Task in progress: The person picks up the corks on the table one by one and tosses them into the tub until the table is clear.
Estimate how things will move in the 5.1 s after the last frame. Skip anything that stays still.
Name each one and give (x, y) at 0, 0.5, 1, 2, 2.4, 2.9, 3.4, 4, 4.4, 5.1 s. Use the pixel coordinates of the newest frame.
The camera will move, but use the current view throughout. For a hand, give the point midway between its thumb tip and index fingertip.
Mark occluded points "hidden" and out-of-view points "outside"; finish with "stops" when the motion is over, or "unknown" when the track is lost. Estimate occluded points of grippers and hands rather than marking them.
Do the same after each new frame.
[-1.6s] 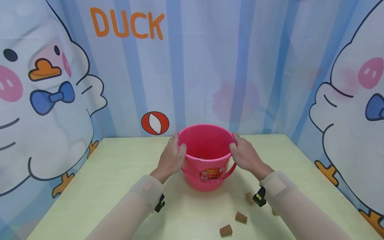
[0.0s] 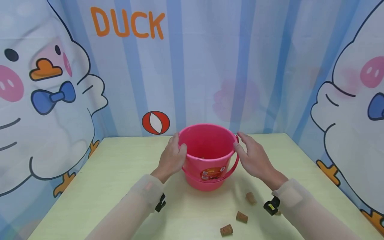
right hand: (231, 136) (230, 144) (233, 153) (228, 171) (224, 179) (219, 187) (218, 197) (219, 214) (220, 221) (221, 219)

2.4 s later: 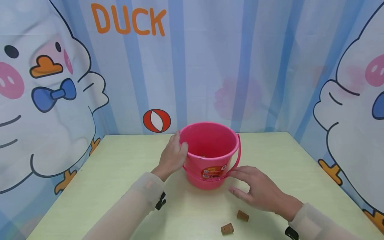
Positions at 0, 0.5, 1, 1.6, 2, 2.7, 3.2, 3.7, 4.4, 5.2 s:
brown cork: (227, 229) (227, 229) (227, 229) (227, 229) (227, 229) (226, 223) (225, 209) (225, 199) (227, 184) (226, 170)
right hand: (225, 178) (220, 186) (219, 196) (220, 212) (221, 219) (222, 218) (222, 205) (223, 196) (224, 182) (223, 169)

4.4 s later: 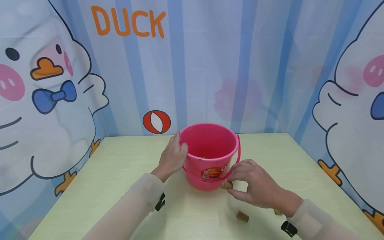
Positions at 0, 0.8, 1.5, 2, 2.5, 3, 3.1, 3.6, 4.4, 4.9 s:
brown cork: (227, 185) (225, 171) (226, 156) (224, 149) (223, 145) (221, 143) (221, 143) hidden hidden hidden
right hand: (223, 183) (223, 169) (223, 157) (221, 151) (221, 147) (219, 146) (219, 146) (218, 146) (222, 145) (228, 145)

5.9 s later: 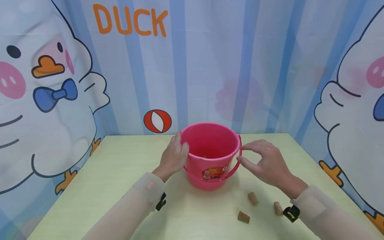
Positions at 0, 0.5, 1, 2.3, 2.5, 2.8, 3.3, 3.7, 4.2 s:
right hand: (235, 151) (235, 157) (234, 164) (231, 185) (232, 188) (233, 193) (235, 204) (235, 208) (236, 211)

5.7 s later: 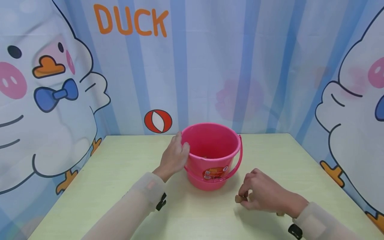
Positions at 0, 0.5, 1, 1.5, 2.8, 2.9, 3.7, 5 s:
brown cork: (241, 199) (238, 189) (238, 179) (237, 166) (230, 143) (228, 143) (225, 142) hidden
right hand: (234, 196) (232, 187) (232, 178) (233, 166) (226, 145) (225, 144) (220, 144) (226, 143)

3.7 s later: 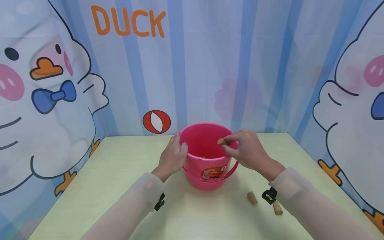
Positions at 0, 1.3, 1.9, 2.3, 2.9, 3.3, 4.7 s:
right hand: (218, 144) (224, 143) (232, 143) (238, 144) (241, 150) (241, 156) (243, 177)

